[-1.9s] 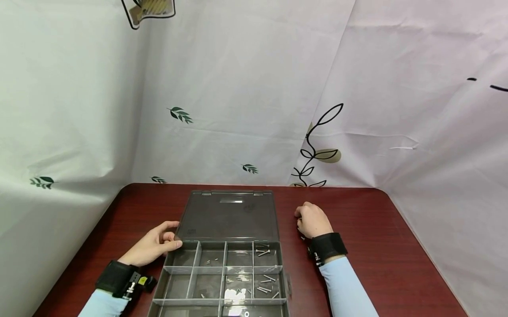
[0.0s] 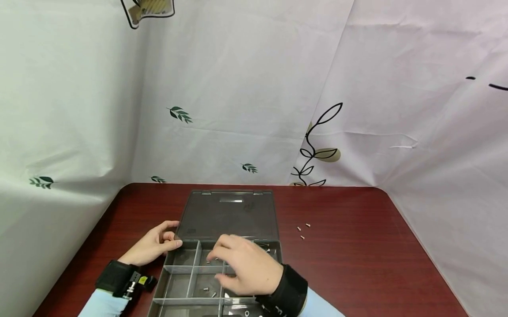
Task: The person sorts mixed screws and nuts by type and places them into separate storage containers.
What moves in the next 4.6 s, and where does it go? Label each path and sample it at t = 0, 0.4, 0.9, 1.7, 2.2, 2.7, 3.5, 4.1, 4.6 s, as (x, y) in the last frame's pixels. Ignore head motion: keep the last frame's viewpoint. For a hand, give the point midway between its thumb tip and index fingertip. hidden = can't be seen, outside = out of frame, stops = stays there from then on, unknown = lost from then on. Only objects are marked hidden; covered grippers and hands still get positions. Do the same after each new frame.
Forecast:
right hand: (212, 270) (259, 226) (298, 219) (306, 225) (260, 236) (213, 273) (260, 228) (299, 230) (303, 232)

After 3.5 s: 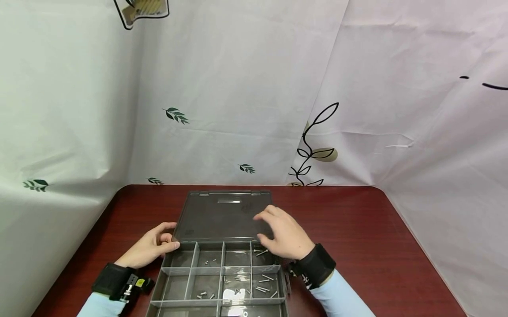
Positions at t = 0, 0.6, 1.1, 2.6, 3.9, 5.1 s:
right hand: (257, 229) (297, 230) (301, 232) (198, 279) (298, 236) unknown

